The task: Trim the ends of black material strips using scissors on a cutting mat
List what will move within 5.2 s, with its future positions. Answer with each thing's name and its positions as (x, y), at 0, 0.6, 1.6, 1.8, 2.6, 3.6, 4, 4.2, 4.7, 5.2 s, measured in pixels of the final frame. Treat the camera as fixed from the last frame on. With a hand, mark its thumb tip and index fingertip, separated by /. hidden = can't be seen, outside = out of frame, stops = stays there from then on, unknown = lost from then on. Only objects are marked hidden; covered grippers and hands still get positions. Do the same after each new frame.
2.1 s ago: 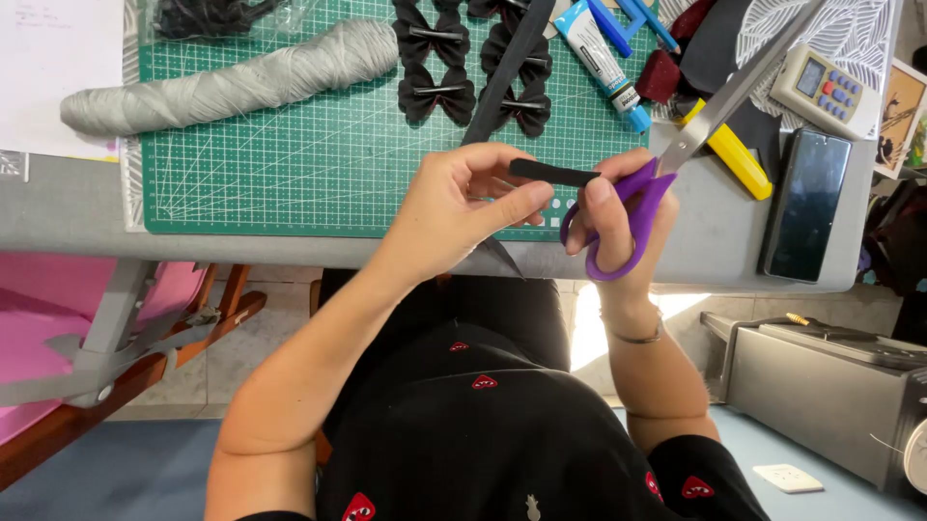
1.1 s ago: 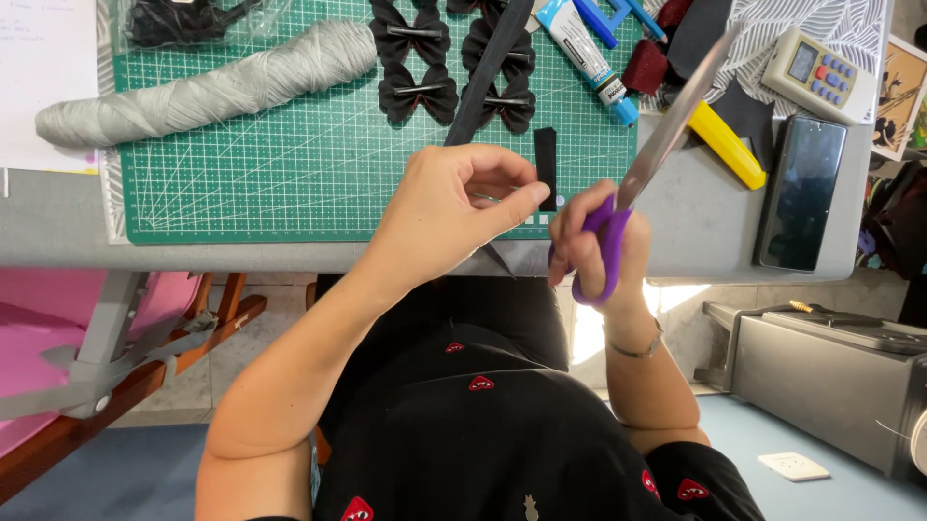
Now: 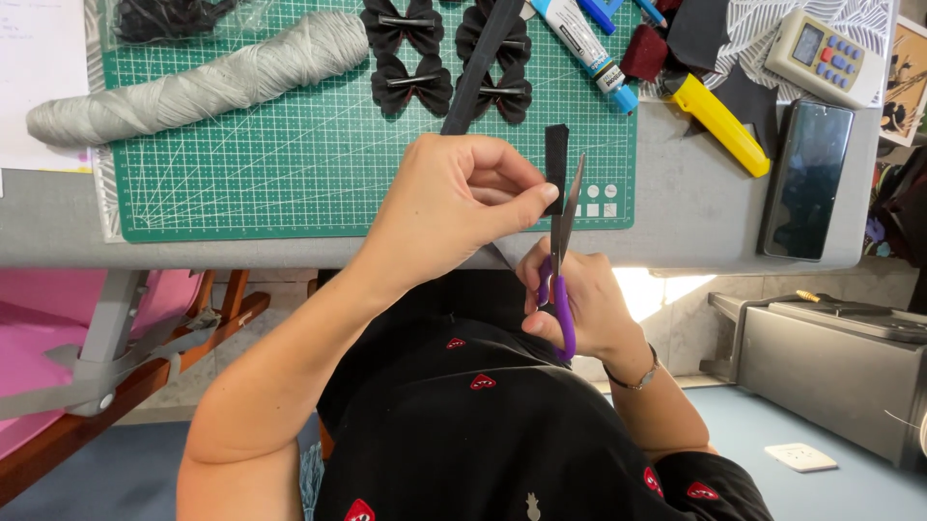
purple-handled scissors: (558, 253) (559, 252) (561, 250) (561, 251) (569, 249) (571, 247) (570, 246) (569, 246) (570, 243) (569, 238)
short black strip: (556, 171) (556, 173) (557, 175) (558, 175) (572, 187) (571, 192) (569, 195) stops
left hand: (554, 198)/(545, 201) (555, 197)/(547, 204) (554, 200)/(547, 207) (554, 202)/(546, 209) (570, 192)/(563, 194) (570, 195)/(564, 200) (566, 199)/(561, 201) (565, 198)/(560, 199) (573, 178)/(570, 177) (573, 182)/(568, 181)
right hand: (524, 322)/(538, 291) (525, 320)/(541, 294) (525, 317)/(546, 300) (525, 317)/(547, 301) (528, 317)/(547, 296) (528, 314)/(548, 294) (528, 313)/(551, 297) (525, 311)/(552, 298) (528, 308)/(548, 291) (529, 301)/(552, 290)

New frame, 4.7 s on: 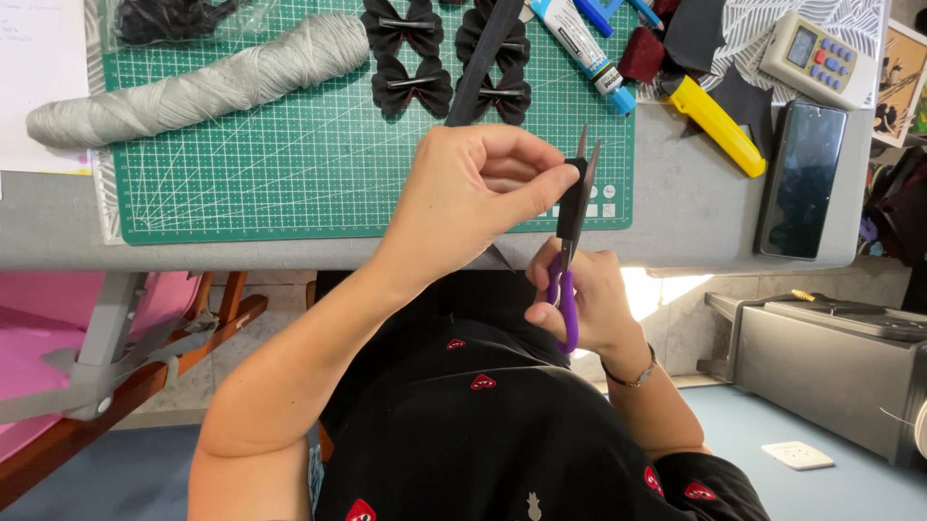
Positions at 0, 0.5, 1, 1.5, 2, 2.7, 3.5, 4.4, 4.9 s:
purple-handled scissors: (569, 243) (568, 239) (571, 234) (602, 210) (572, 136) (666, 5) (642, 62) (669, 139) (561, 272)
short black strip: (572, 198) (571, 201) (573, 205) (542, 180) (382, 184) (346, 173) stops
long black strip: (472, 74) (472, 74) (472, 74) (472, 74) (472, 74) (472, 74) (468, 74) (481, 68) (491, 51)
left hand: (573, 178)/(570, 178) (573, 183)/(568, 182) (575, 185)/(571, 187) (548, 164)/(542, 163) (371, 168)/(362, 165) (413, 211)/(395, 213) (493, 150)/(490, 157) (545, 192)/(545, 170) (554, 157)/(543, 146)
right hand: (529, 308)/(547, 292) (529, 301)/(551, 290) (533, 294)/(552, 286) (564, 265)/(565, 277) (540, 191)/(569, 186) (596, 55)/(628, 39) (568, 135)/(586, 120) (574, 197)/(608, 190) (526, 334)/(530, 305)

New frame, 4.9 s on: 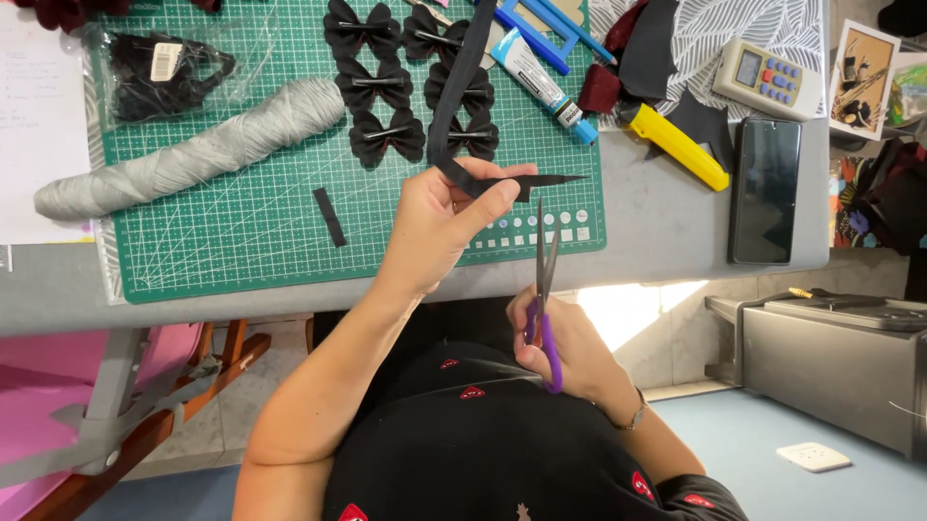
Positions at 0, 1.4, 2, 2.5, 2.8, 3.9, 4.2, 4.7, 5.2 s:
purple-handled scissors: (542, 292) (572, 235) (510, 155) outside outside (530, 291) (524, 286) (526, 289) (528, 293)
long black strip: (446, 104) (437, 121) (442, 103) (430, 97) (430, 94) (418, 120) (413, 128) (415, 136) (415, 139)
left hand: (518, 189)/(509, 178) (496, 220)/(489, 210) (443, 246)/(435, 204) (445, 225)/(445, 219) (455, 214)/(456, 209) (481, 235)/(480, 236) (489, 254)/(488, 252) (492, 259)/(490, 254) (493, 263)/(494, 255)
right hand: (511, 355)/(516, 326) (509, 289)/(534, 286) (533, 172)/(544, 165) outside/(581, 2) outside (522, 358)/(534, 326) (518, 363)/(524, 329) (516, 369)/(524, 333) (519, 367)/(528, 337)

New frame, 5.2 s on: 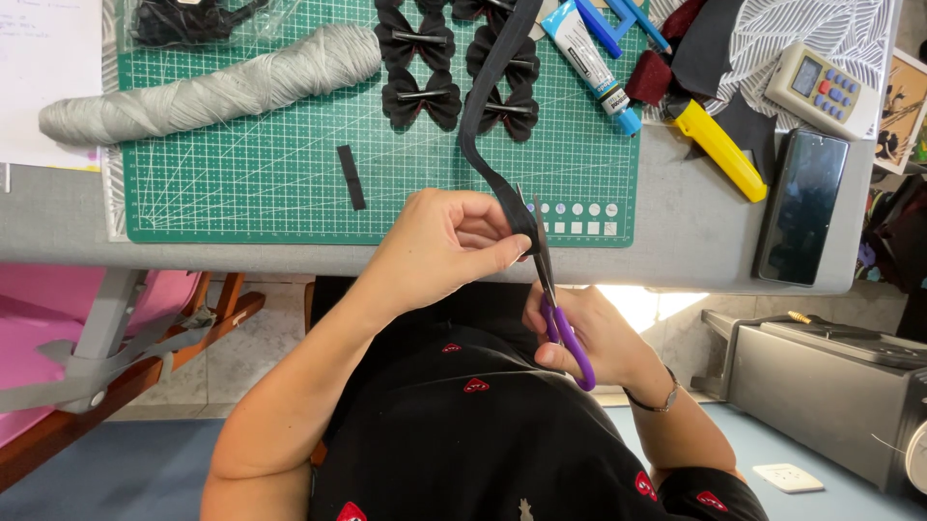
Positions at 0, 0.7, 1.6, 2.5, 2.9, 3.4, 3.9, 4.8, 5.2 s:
long black strip: (478, 95) (488, 101) (479, 104) (482, 105) (481, 104) (483, 108) (482, 108) (491, 113) (496, 113)
left hand: (520, 247)/(521, 239) (526, 228)/(517, 197) (525, 230)/(512, 191) (526, 231)/(512, 191) (527, 228)/(516, 206) (530, 233)/(520, 235) (525, 233)/(521, 230) stops

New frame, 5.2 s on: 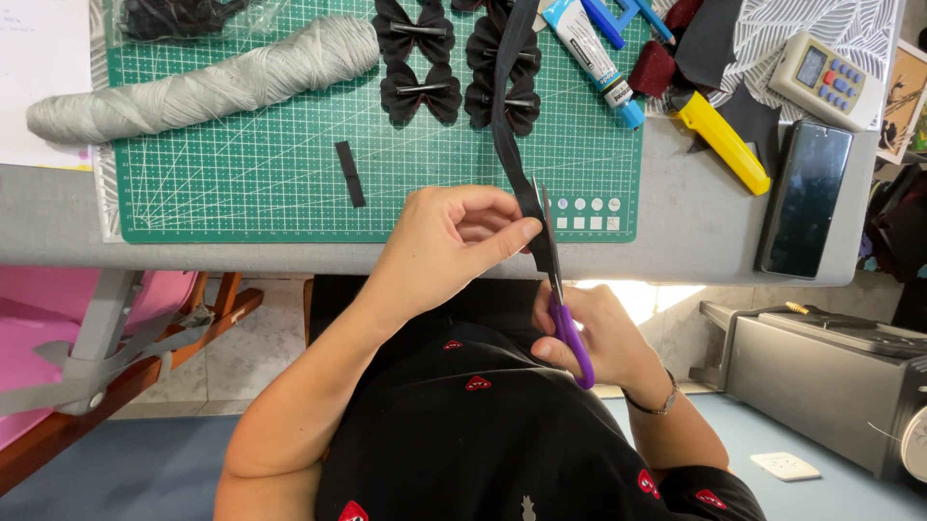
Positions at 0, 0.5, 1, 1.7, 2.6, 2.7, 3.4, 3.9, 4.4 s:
long black strip: (498, 107) (506, 111) (526, 115) (527, 113) (526, 108) (526, 107) (533, 110) (534, 109) (501, 96)
left hand: (534, 229)/(531, 226) (528, 216)/(523, 187) (537, 229)/(530, 172) (539, 232)/(529, 169) (542, 225)/(533, 168) (542, 223)/(533, 167) (546, 228)/(535, 169) (544, 226)/(535, 218) (505, 187)/(501, 183)
right hand: (529, 349)/(549, 331) (529, 347)/(550, 334) (537, 346)/(549, 329) (534, 342)/(546, 325) (529, 332)/(551, 327) (527, 331)/(550, 327) (533, 334)/(550, 325) (528, 328)/(549, 323) (559, 342)/(571, 328)

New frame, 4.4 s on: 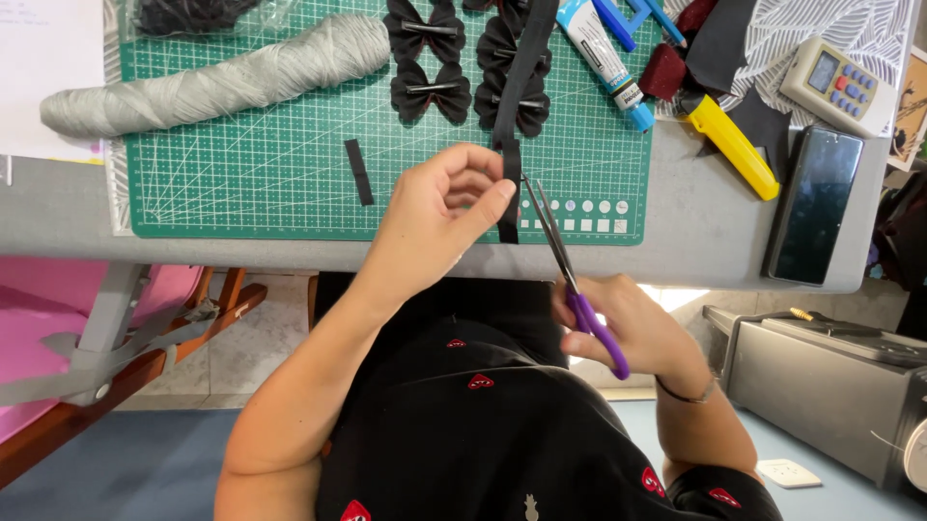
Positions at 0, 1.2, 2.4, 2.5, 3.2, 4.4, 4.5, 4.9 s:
purple-handled scissors: (566, 272) (577, 261) (570, 254) (570, 254) (621, 165) (591, 223) (574, 247) (544, 262)
short black strip: hidden hidden hidden (507, 238) (518, 235) (525, 164) (524, 160) (538, 169)
left hand: (513, 189)/(509, 185) (515, 220)/(509, 228) (521, 223)/(514, 231) (525, 225)/(518, 233) (533, 227)/(523, 238) (522, 183)/(521, 180) (521, 179)/(518, 181) (539, 202)/(531, 201)
right hand: (563, 344)/(576, 331) (601, 337)/(615, 312) (589, 332)/(611, 306) (590, 333)/(610, 306) (556, 236)/(559, 229) (554, 287)/(553, 274) (545, 324)/(549, 297) (512, 326)/(532, 302)

